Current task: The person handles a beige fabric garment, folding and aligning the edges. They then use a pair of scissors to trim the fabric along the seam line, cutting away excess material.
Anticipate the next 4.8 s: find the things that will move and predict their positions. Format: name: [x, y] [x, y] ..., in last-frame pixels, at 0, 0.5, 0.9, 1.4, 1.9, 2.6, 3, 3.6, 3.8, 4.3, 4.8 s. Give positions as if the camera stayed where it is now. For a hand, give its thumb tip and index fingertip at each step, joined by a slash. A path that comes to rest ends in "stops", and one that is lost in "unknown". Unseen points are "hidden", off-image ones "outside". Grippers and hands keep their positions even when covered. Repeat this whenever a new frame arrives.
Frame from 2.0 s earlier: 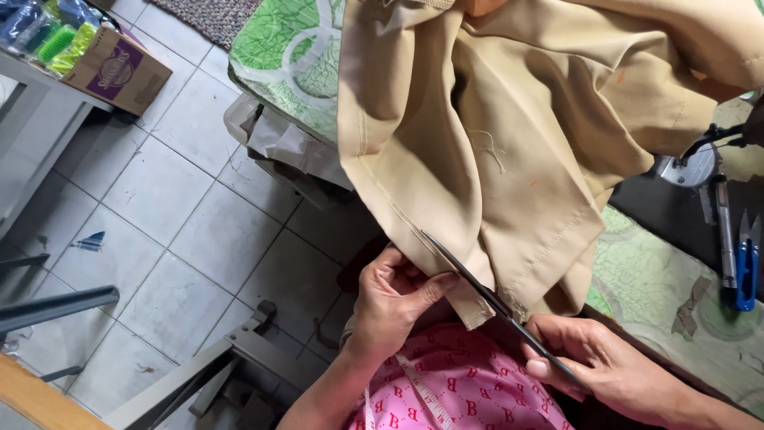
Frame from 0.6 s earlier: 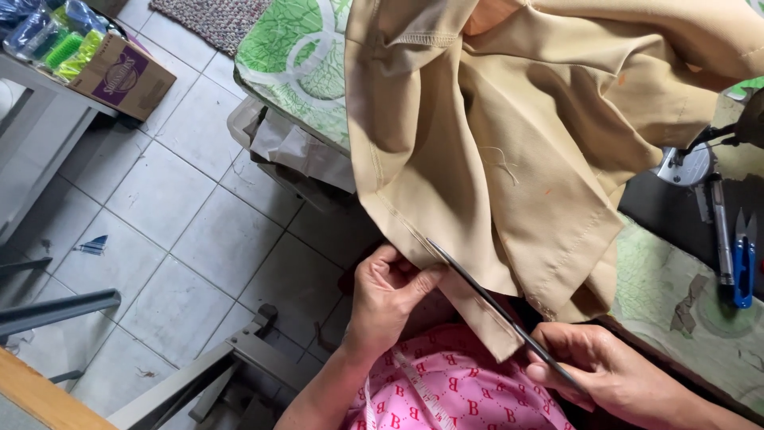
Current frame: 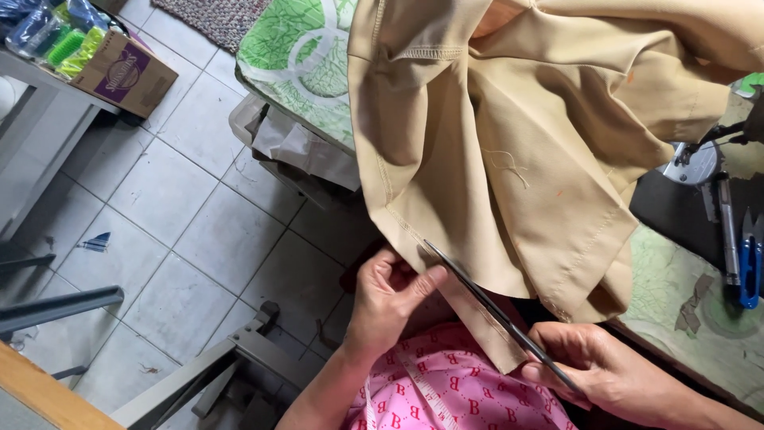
beige fabric garment: [519, 141] [524, 146] [525, 146] [529, 149] [528, 147] [537, 147] [540, 141] [542, 139] [540, 138] [550, 142] [556, 142]
large black scissors: [501, 318] [498, 317] [496, 314] [494, 316] [493, 316] [501, 322] [511, 325] [517, 322] [516, 319] [523, 322] [529, 326]
narrow beige fabric strip: [482, 325] [481, 332] [451, 285] [456, 300] [453, 301] [445, 283] [450, 289] [463, 296] [465, 295] [471, 305] [478, 298]
left hand: [444, 273]/[432, 264] [451, 281]/[436, 263] [428, 257]/[404, 263] [445, 276]/[438, 258] [444, 276]/[437, 254] [425, 250]/[386, 210] [436, 247]/[431, 208] [457, 262]/[449, 211] [458, 264]/[451, 212] [477, 274]/[460, 204] [477, 265]/[470, 213]
right hand: [520, 371]/[543, 380] [516, 367]/[528, 376] [514, 366]/[537, 371] [515, 367]/[534, 372] [515, 364]/[528, 371] [511, 367]/[533, 373] [522, 372]/[537, 377] [529, 366]/[545, 374] [527, 371]/[547, 374] [535, 373]/[545, 376] [537, 381]/[554, 380]

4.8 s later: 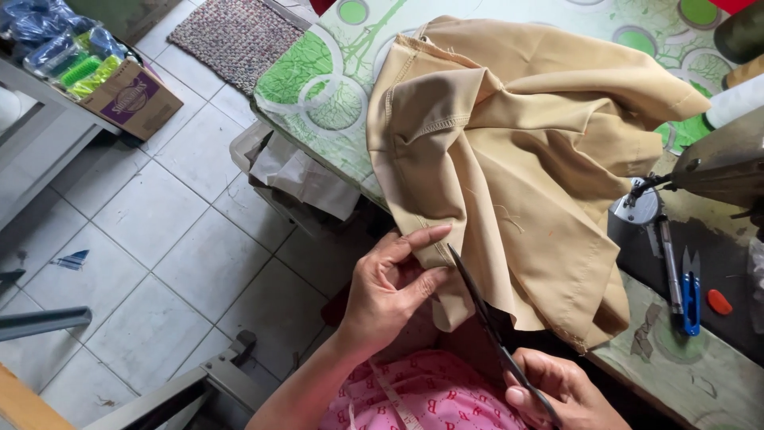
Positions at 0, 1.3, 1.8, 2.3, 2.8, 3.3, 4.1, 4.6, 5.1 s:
beige fabric garment: [516, 173] [528, 181] [534, 185] stops
large black scissors: [499, 342] [511, 344] [516, 346] [512, 351] [513, 348] stops
narrow beige fabric strip: [451, 303] [478, 321] [486, 329] [475, 320] [477, 325] [481, 328] [481, 330] [479, 329] [486, 331]
left hand: [452, 275]/[446, 229] [472, 289]/[465, 235] [483, 309]/[469, 228] [472, 292]/[467, 241] [479, 300]/[468, 234] [473, 293]/[465, 236] [474, 298]/[460, 235] [464, 278]/[454, 226] [470, 280]/[463, 232]
right hand: [506, 393]/[521, 393] [522, 398]/[539, 402] [533, 397]/[542, 404] [523, 403]/[541, 409] [524, 402]/[543, 406] [528, 400]/[540, 407] [523, 399]/[531, 404] stops

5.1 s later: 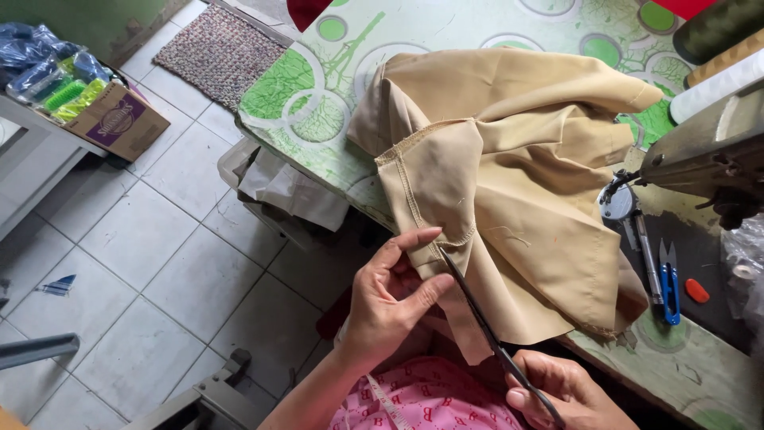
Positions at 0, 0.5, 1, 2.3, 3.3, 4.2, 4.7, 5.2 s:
large black scissors: [494, 342] [489, 336] [489, 335] [471, 324] [463, 294] [452, 270] [450, 251] [512, 327]
narrow beige fabric strip: [466, 327] [465, 329] [459, 316] [441, 292] [443, 288] [435, 278] [432, 277] [391, 315]
left hand: [448, 279]/[439, 233] [450, 274]/[434, 224] [451, 281]/[437, 225] [433, 264]/[419, 218] [427, 265]/[400, 209] [418, 259]/[389, 206] [417, 259]/[390, 206] [346, 280]/[331, 242]
right hand: [506, 394]/[522, 397] [500, 388]/[517, 393] [501, 383]/[513, 392] [467, 374]/[483, 381] [452, 344]/[457, 349] [439, 317]/[455, 327] [433, 291]/[455, 306] [481, 352]/[500, 362]

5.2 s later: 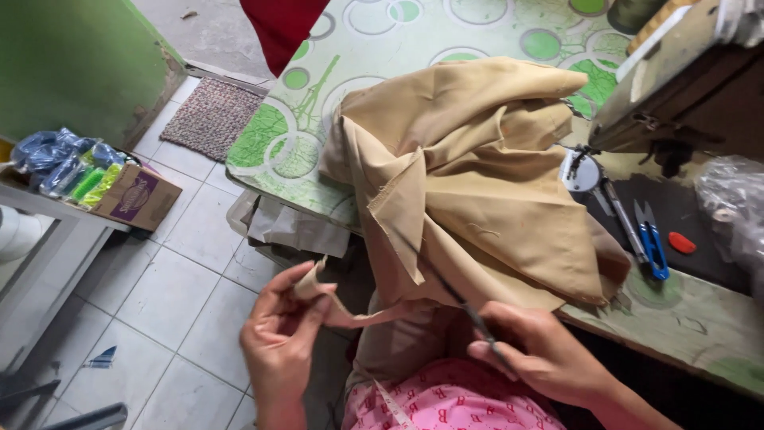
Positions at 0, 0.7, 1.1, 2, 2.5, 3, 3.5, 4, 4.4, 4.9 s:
beige fabric garment: [468, 185] [468, 185] [468, 185] [461, 196] [398, 132] [393, 143] [363, 103] [359, 162] [370, 169] [395, 171]
large black scissors: [468, 311] [714, 296] [701, 291] stops
narrow beige fabric strip: [352, 318] [668, 374] [698, 317] [733, 313] [744, 380] [704, 189] stops
left hand: [332, 299]/[313, 268] [666, 332]/[686, 326] [709, 332]/[734, 327] [385, 201]/[418, 203] [347, 20]/[333, 60] [334, 31]/[336, 47] [227, 43]/[237, 55] [267, 95]/[279, 98] [324, 136]/[329, 139] [361, 126]/[361, 102]
right hand: [473, 345]/[493, 352] [714, 322]/[725, 311] [695, 318]/[682, 300] [739, 209]/[737, 182] [667, 213]/[680, 172] [509, 264]/[518, 233] [522, 75]/[509, 73] [499, 104]/[482, 86] [364, 135]/[357, 97] [484, 138]/[476, 124]

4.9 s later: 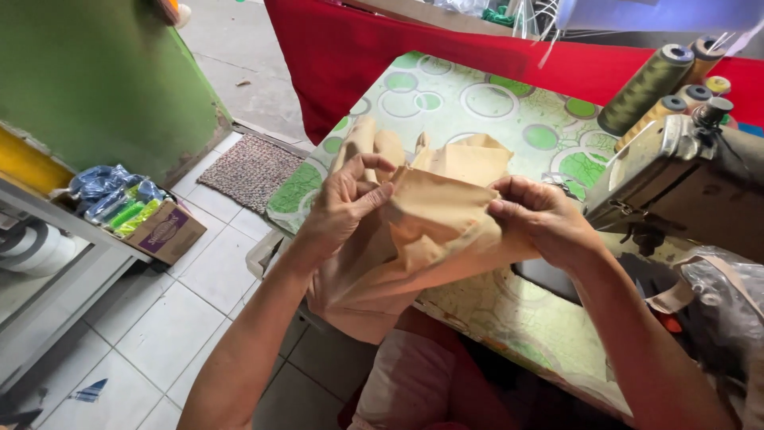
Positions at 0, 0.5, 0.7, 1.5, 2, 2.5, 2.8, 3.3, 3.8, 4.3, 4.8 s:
left hand: [390, 188]/[392, 170] [406, 226]/[406, 204] [411, 228]/[409, 205] [413, 220]/[418, 202] [416, 216]/[421, 194] [412, 220]/[413, 211] [418, 214]/[419, 208] [413, 201]/[417, 199] [411, 197]/[416, 189] [419, 213]/[427, 197] [417, 220]/[428, 199]
right hand: [488, 207]/[482, 195] [473, 230]/[473, 202] [464, 247]/[470, 204] [475, 242]/[478, 215] [479, 248]/[486, 217] [479, 246]/[478, 234] [484, 247]/[480, 240] [486, 239]/[483, 227] [493, 238]/[489, 226] [493, 242]/[493, 229] [488, 254]/[491, 228]

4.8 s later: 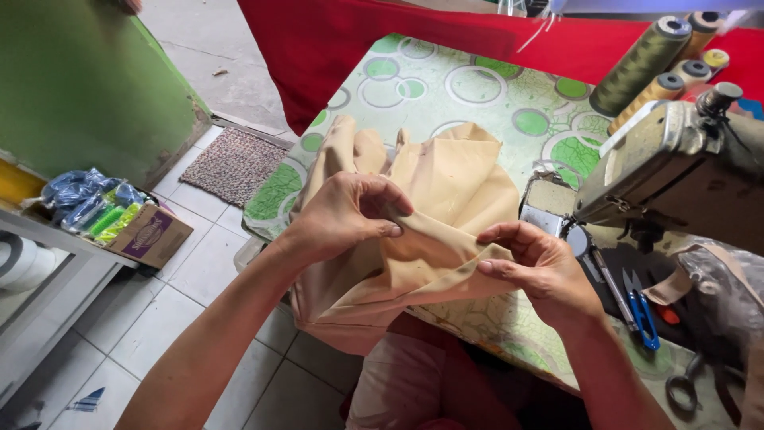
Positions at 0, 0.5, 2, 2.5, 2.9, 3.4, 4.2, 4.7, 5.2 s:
beige fabric garment: [403, 233] [408, 230] [405, 237] [401, 238] [400, 236] [403, 230] [415, 177] stops
left hand: [404, 234]/[415, 211] [396, 227]/[409, 219] [386, 250]/[391, 250] [377, 248]/[388, 244] [366, 272]/[377, 260] [392, 262]/[376, 249] [391, 222]/[387, 215] [391, 235]/[382, 219] [392, 234]/[389, 225]
right hand: [483, 264]/[485, 235] [470, 277]/[470, 247] [477, 275]/[466, 274] [446, 324]/[436, 310] [427, 338]/[414, 322] [438, 323]/[424, 309] [444, 274]/[431, 257] [431, 272]/[434, 270] [436, 273]/[433, 268]

